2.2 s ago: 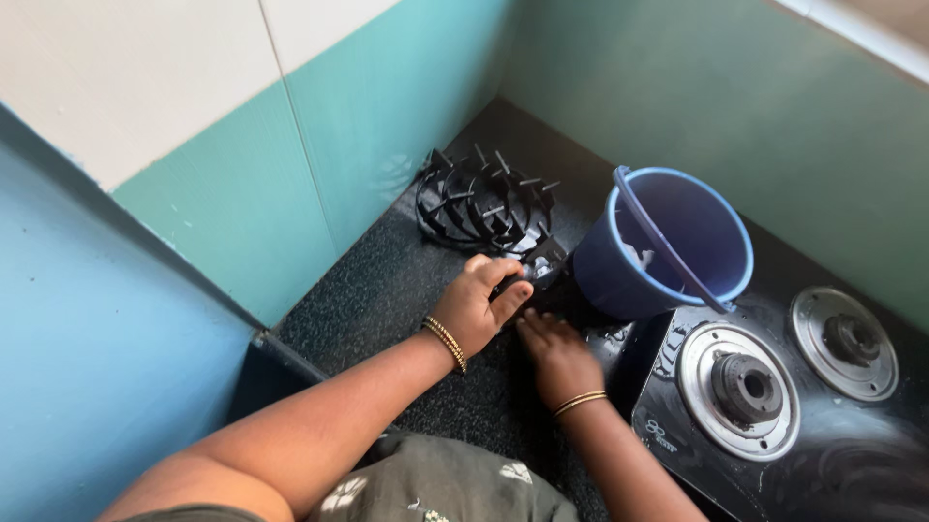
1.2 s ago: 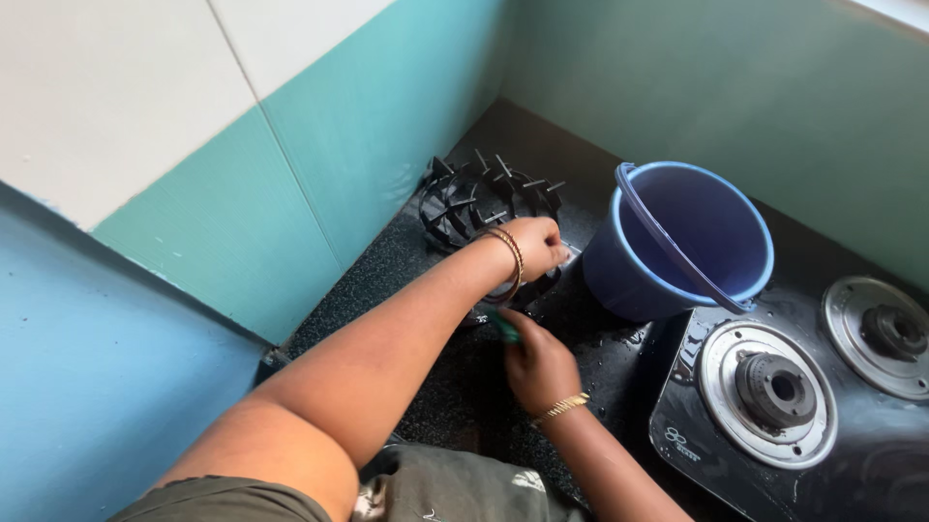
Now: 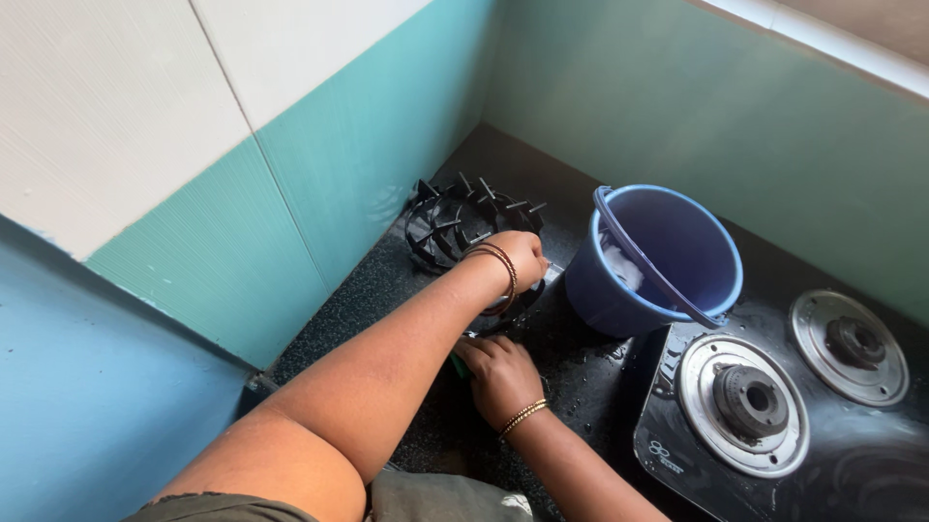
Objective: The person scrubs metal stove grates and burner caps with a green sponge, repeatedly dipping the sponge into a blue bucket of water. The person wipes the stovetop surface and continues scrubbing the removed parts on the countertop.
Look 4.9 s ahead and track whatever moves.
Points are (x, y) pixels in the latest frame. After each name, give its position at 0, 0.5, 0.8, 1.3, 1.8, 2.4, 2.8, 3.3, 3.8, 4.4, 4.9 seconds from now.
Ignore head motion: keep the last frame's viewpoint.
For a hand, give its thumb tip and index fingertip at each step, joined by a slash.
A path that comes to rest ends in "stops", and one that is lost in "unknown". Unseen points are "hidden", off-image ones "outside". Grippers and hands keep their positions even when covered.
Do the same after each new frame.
green scrub sponge: (460, 364) (463, 360) (466, 358) (533, 354) (517, 361) (499, 369) (486, 376) (688, 437) (691, 463) (604, 411) (656, 268)
black round stove grate: (502, 302) (498, 298) (500, 300) (517, 312) (521, 314) (520, 309) (516, 314) (491, 319) (486, 315) (474, 313) (465, 328)
left hand: (545, 264)/(535, 263) (470, 257)/(456, 224) (454, 291)/(462, 300) (572, 295)/(553, 265) (585, 293)/(562, 277) (584, 291)/(562, 273) (577, 290)/(553, 279) (561, 315)/(540, 296) (555, 305)/(534, 283) (528, 293)/(505, 266) (507, 303)/(483, 286)
right hand: (483, 370)/(463, 350) (498, 354)/(478, 333) (483, 363)/(460, 340) (544, 371)/(531, 336) (498, 367)/(498, 363) (522, 366)/(503, 351) (503, 375)/(482, 359) (696, 458)/(695, 419) (677, 482)/(711, 447) (616, 431)/(608, 388) (646, 285)/(663, 247)

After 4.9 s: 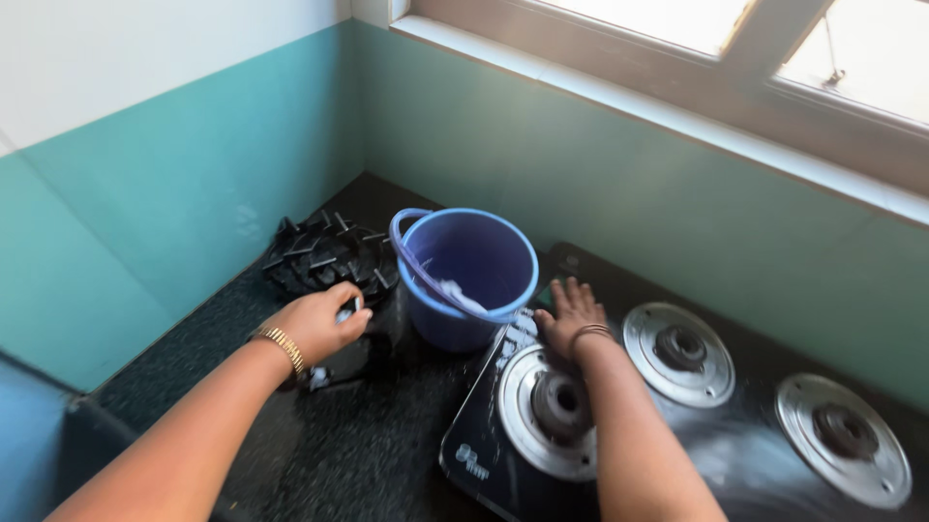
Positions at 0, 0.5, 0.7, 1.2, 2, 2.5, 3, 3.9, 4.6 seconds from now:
green scrub sponge: (547, 296) (579, 346) (594, 369) (637, 435) (681, 438) (708, 439) (716, 342) (703, 388) (592, 291)
left hand: (366, 317)/(354, 305) (370, 319)/(359, 309) (366, 313)/(356, 304) (362, 311)/(353, 298) (348, 330)/(333, 322) (347, 325)/(335, 314) (358, 324)/(344, 315) (367, 317)/(354, 309) (366, 321)/(355, 310)
right hand: (537, 311)/(555, 277) (538, 289)/(549, 260) (552, 293)/(560, 262) (633, 464)/(643, 418) (655, 296)/(694, 292) (698, 473)/(719, 427) (712, 350)/(732, 331) (728, 406)/(716, 382) (582, 308)/(608, 280)

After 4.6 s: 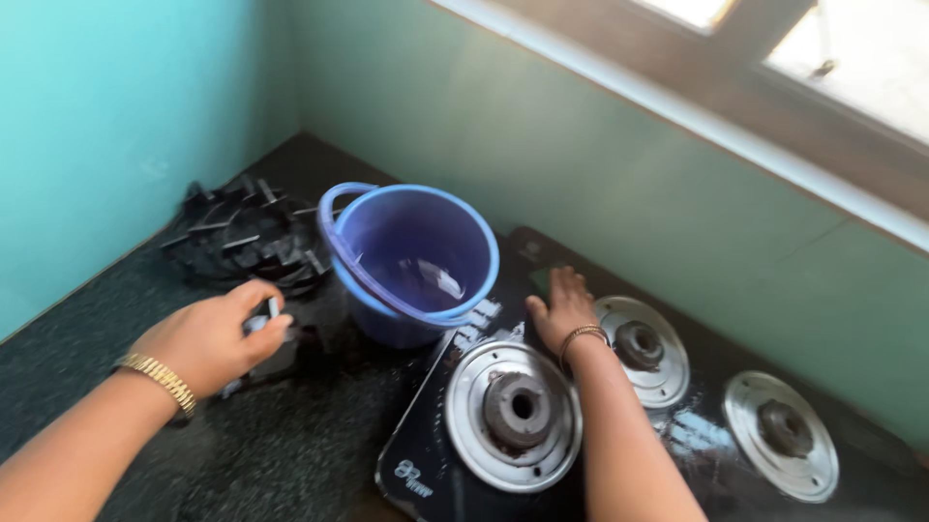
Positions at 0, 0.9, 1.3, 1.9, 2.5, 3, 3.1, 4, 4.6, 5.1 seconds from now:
green scrub sponge: (543, 280) (463, 472) (447, 455) (312, 384) (260, 380) (296, 380) (335, 360) (298, 381) (280, 383) (302, 380)
black round stove grate: (261, 355) (302, 328) (301, 344) (266, 339) (280, 337) (294, 334) (290, 330) (296, 332) (285, 335) (282, 332)
left hand: (282, 325)/(270, 308) (345, 290)/(336, 271) (333, 316)/(333, 265) (297, 317)/(309, 305) (319, 303)/(337, 293) (331, 323)/(339, 320) (325, 319)/(340, 313) (348, 297)/(350, 298) (334, 290)/(342, 296) (321, 286)/(326, 295)
right hand: (532, 298)/(560, 268) (465, 510)/(473, 448) (439, 484)/(460, 435) (315, 405)/(323, 374) (289, 397)/(267, 359) (325, 384)/(307, 361) (350, 378)/(339, 351) (317, 388)/(301, 359) (307, 383)/(283, 358) (327, 400)/(307, 366)

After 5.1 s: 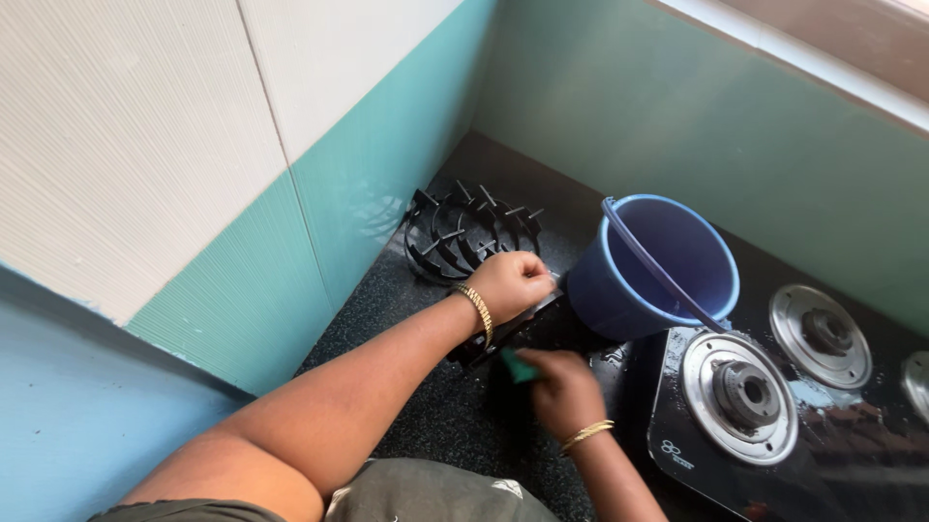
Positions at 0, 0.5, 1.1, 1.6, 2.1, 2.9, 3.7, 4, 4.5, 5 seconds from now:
green scrub sponge: (518, 365) (522, 341) (558, 305) (567, 323) (549, 376) (676, 236) (636, 256) (636, 261) (629, 260) (653, 237)
black round stove grate: (508, 325) (507, 326) (520, 322) (520, 331) (533, 327) (490, 351) (406, 322) stops
black round stove grate: (489, 232) (489, 232) (489, 232) (489, 232) (489, 232) (489, 232) (489, 232) (505, 239) (522, 218) (533, 238)
left hand: (551, 284)/(545, 291) (511, 286)/(515, 325) (518, 309)/(510, 340) (527, 322)/(516, 346) (523, 339)/(504, 359) (474, 333)/(479, 331) (491, 279)/(472, 253) (505, 238)/(485, 239) (501, 187)/(494, 201) (473, 220)/(482, 252)
right hand: (544, 382)/(523, 353) (540, 341)/(515, 321) (566, 315)/(547, 286) (584, 329)/(563, 302) (556, 378)/(546, 356) (689, 253)/(685, 228) (639, 274)/(642, 253) (641, 278)/(643, 262) (635, 280)/(636, 263) (662, 248)/(668, 234)

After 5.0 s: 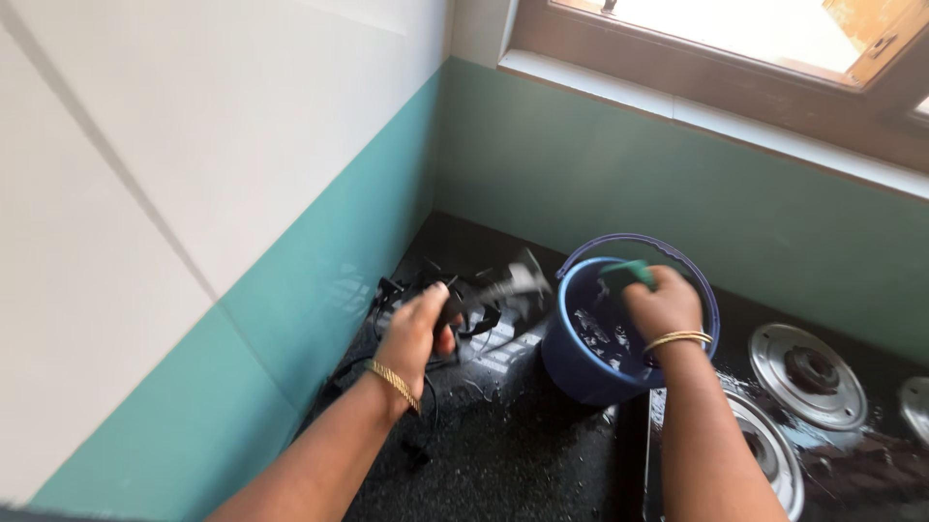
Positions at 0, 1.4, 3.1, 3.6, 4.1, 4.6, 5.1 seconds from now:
green scrub sponge: (627, 277) (577, 439) outside outside outside (655, 464) (557, 416)
black round stove grate: (496, 300) (515, 462) hidden hidden (451, 418) (518, 449) (506, 453)
left hand: (438, 286)/(452, 316) (508, 410)/(502, 422) unknown
right hand: (637, 288)/(642, 271) (571, 460)/(557, 406) outside outside outside (647, 475)/(644, 419) (555, 471)/(516, 422)

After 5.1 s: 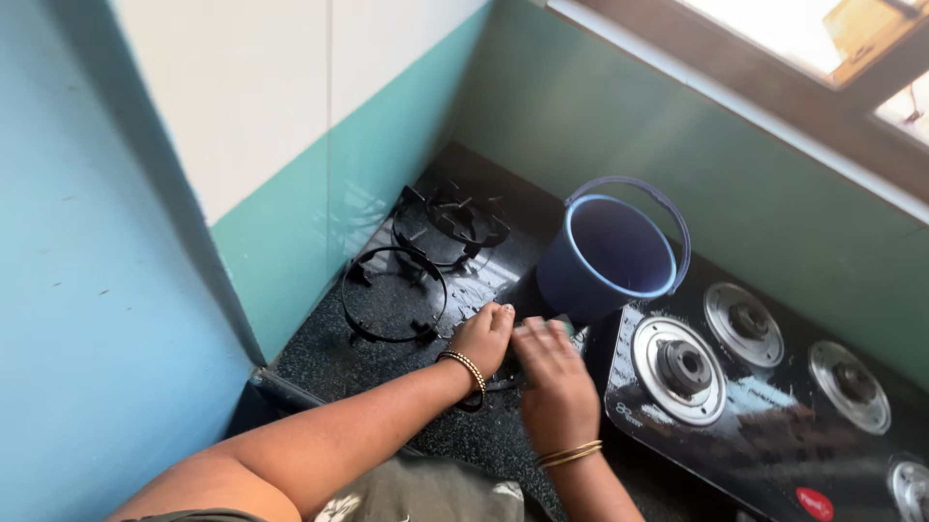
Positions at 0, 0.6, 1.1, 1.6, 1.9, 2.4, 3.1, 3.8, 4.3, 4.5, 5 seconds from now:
green scrub sponge: (560, 331) (570, 351) (558, 349) (563, 336) (582, 341) (570, 316) (551, 330) (564, 334) (547, 342) (544, 342) (561, 329)
black round stove grate: (511, 360) (518, 352) (518, 355) (518, 350) (525, 344) (546, 328) (524, 338) stops
left hand: (508, 308)/(504, 318) (510, 307)/(506, 322) (506, 306)/(503, 312) (497, 306)/(498, 312) (492, 309)/(496, 315) (567, 354)/(546, 283) (538, 354)/(523, 324) (530, 340)/(512, 321) stops
right hand: (551, 374)/(527, 332) (570, 362)/(562, 318) (567, 335)/(552, 313) (568, 344)/(556, 303) (572, 351)/(579, 322) (571, 328)/(574, 299) (559, 347)/(544, 315) (572, 359)/(561, 312) (556, 333)/(541, 314) (555, 340)/(540, 324) (560, 354)/(553, 313)

